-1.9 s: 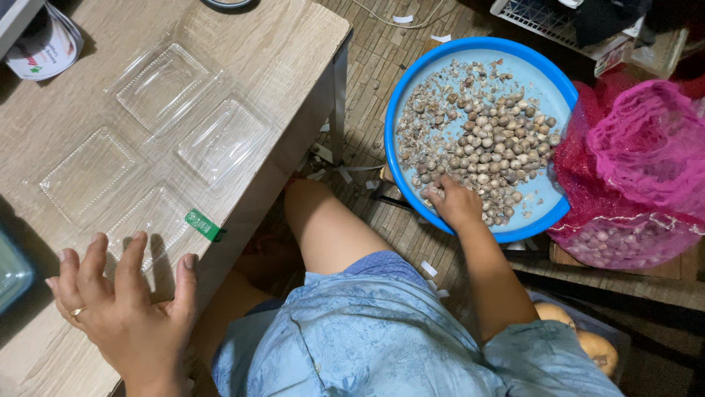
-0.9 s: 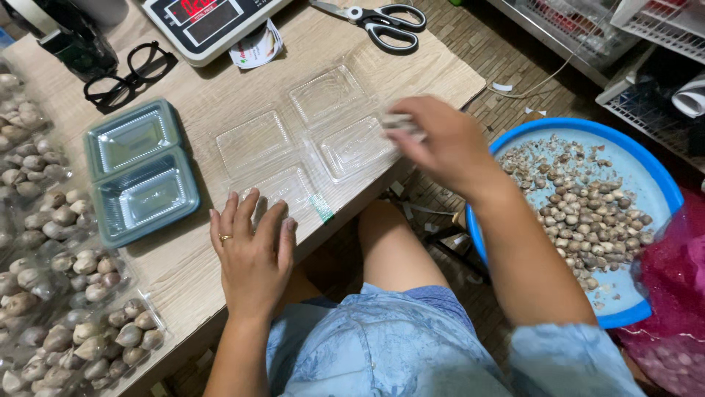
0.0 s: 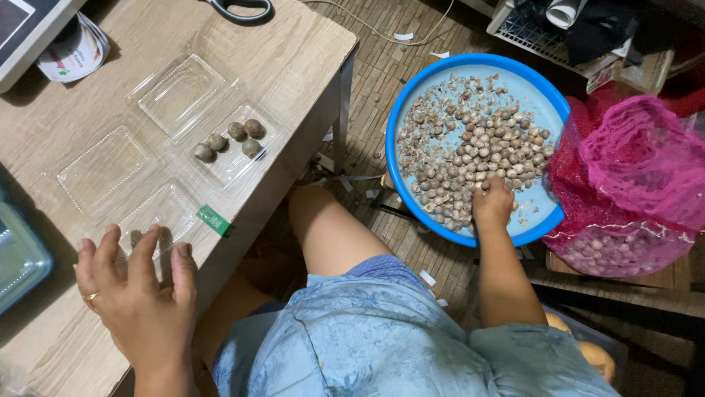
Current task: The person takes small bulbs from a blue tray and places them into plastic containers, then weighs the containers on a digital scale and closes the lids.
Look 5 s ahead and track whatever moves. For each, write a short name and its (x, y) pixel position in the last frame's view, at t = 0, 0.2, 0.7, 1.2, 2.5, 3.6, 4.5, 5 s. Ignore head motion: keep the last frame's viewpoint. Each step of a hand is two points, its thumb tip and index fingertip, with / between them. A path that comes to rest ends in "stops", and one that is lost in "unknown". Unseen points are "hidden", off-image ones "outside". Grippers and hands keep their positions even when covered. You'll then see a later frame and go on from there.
handful of small bulbs: hidden (490, 188) (485, 182) (492, 177) (507, 177) hidden hidden (460, 176)
right hand: (479, 187)/(484, 185) (478, 186)/(489, 182) (474, 179)/(482, 178) (480, 179)/(493, 174) (499, 174)/(506, 173) (466, 175)/(471, 174) (462, 171)/(475, 171) (450, 174)/(453, 171)

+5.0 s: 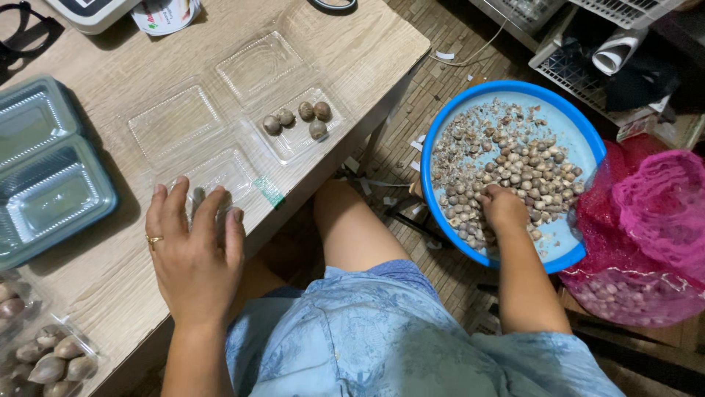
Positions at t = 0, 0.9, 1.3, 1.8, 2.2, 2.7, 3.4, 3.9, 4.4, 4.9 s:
handful of small bulbs: (489, 198) (283, 127) (312, 126) stops
right hand: (481, 195)/(484, 193) (278, 131)/(278, 114) (331, 125)/(332, 81) (507, 233)/(504, 227) (481, 232)/(480, 227) (476, 237)/(474, 233) (475, 233)/(476, 226) (464, 230)/(478, 225) (477, 220)/(484, 216) (472, 224)/(477, 221)

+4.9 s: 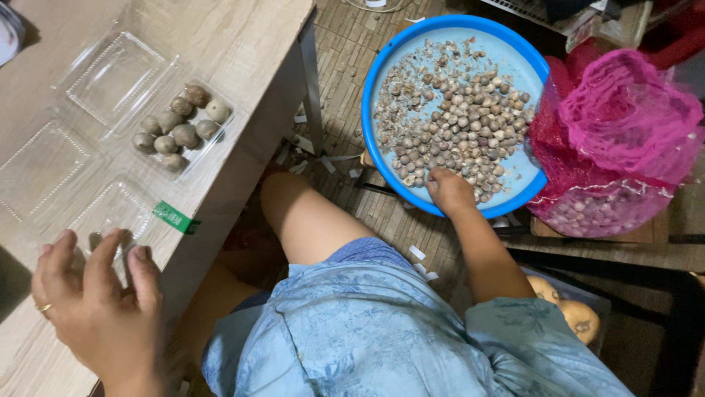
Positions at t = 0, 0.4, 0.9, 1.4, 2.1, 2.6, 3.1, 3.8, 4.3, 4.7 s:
handful of small bulbs: hidden (446, 185) (459, 180) (419, 173) (258, 66) (217, 85) (178, 103) stops
left hand: (129, 248)/(119, 238) (131, 248)/(120, 237) (132, 249)/(118, 237) (133, 252)/(114, 240) (141, 258)/(111, 242) (144, 257)/(117, 241) (134, 249)/(113, 237) stops
right hand: (427, 182)/(431, 178) (439, 184)/(449, 178) (458, 170)/(453, 163) (413, 171)/(418, 166) (220, 77)/(213, 55) (146, 156)/(124, 110) (308, 125)/(313, 87) (429, 185)/(427, 176) (430, 169)/(428, 164) (419, 164)/(421, 155)

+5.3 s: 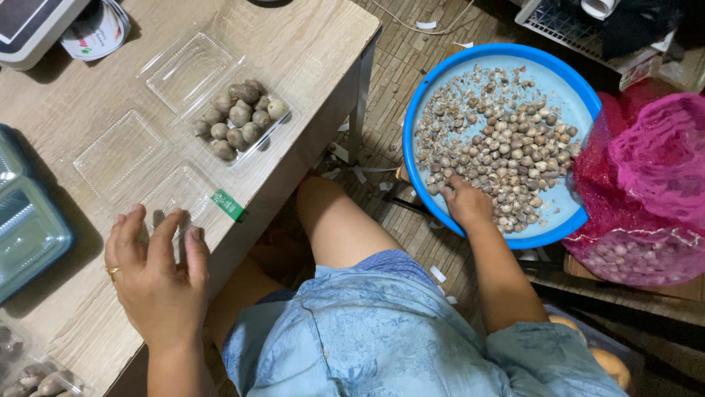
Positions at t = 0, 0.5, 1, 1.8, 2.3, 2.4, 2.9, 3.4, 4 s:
handful of small bulbs: (475, 195) (481, 194) (473, 202) (328, 207) (141, 212) (148, 214) (164, 202) stops
left hand: (188, 228)/(178, 215) (188, 227)/(178, 214) (187, 227)/(177, 213) (187, 239)/(148, 217) (187, 243)/(91, 216) (184, 246)/(77, 220) (190, 236)/(80, 218) (181, 231)/(85, 216) (183, 228)/(100, 208)
right hand: (441, 187)/(448, 185) (487, 167)/(481, 180) (466, 178)/(466, 179) (447, 153)/(457, 147) (127, 219)/(120, 203) (129, 223)/(122, 207) (398, 157)/(400, 147) (471, 198)/(470, 190) (476, 174)/(478, 182)

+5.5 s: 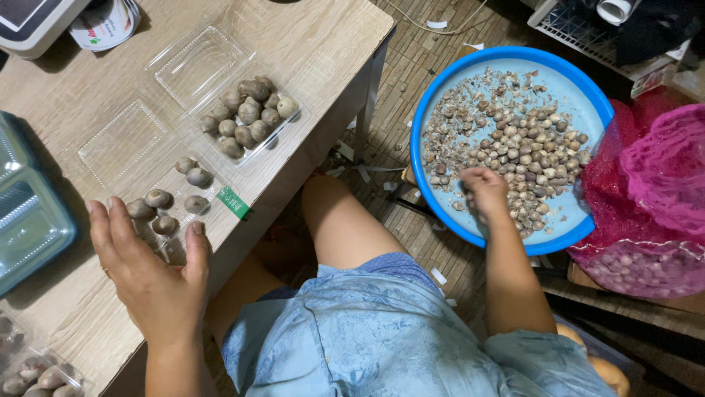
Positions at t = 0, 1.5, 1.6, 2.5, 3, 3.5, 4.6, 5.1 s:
handful of small bulbs: (470, 194) hidden hidden (171, 201) stops
handful of small bulbs: hidden hidden hidden hidden (488, 199) (481, 180) (484, 182) (487, 180)
left hand: (190, 225)/(115, 203) (192, 242)/(76, 224) (193, 241)/(76, 223) (193, 230)/(88, 215) (194, 230)/(90, 213) (193, 229)/(90, 210) (192, 228)/(95, 209) (194, 241)/(68, 220)
right hand: (462, 174)/(465, 173) (120, 234)/(96, 199) (127, 239)/(88, 194) (482, 197)/(490, 186) (491, 188)/(493, 178) (477, 177)/(485, 177) (478, 166)/(479, 164) (493, 153)/(487, 150)

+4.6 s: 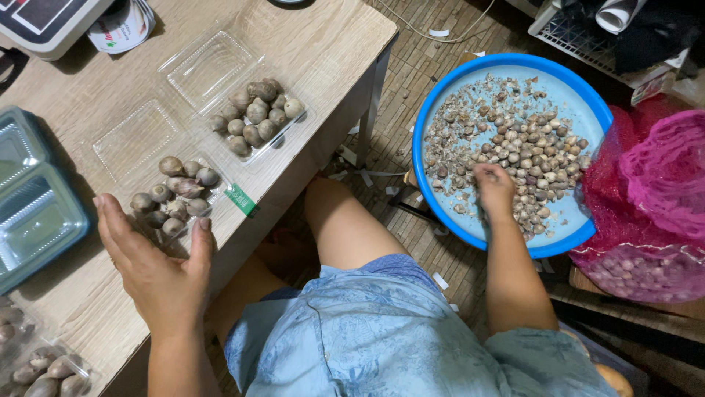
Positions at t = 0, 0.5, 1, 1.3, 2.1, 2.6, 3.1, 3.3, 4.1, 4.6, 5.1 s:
clear plastic container filled with bulbs: hidden hidden hidden hidden hidden outside outside outside outside (65, 3) (76, 54)
handful of small bulbs: (483, 185) (486, 183) (166, 190) (167, 194) (170, 204) stops
left hand: (197, 222)/(106, 200) (199, 235)/(81, 210) (191, 240)/(64, 217) (189, 247)/(72, 214) (192, 242)/(73, 215) (193, 238)/(72, 212) (188, 245)/(82, 222) (187, 259)/(110, 210) outside outside outside
right hand: (477, 169)/(478, 168) (491, 157)/(486, 154) (152, 183)/(129, 178) (129, 230)/(117, 212) (197, 134)/(197, 81) (233, 131)/(237, 79) (237, 81)/(224, 41) (213, 31)/outside outside outside outside

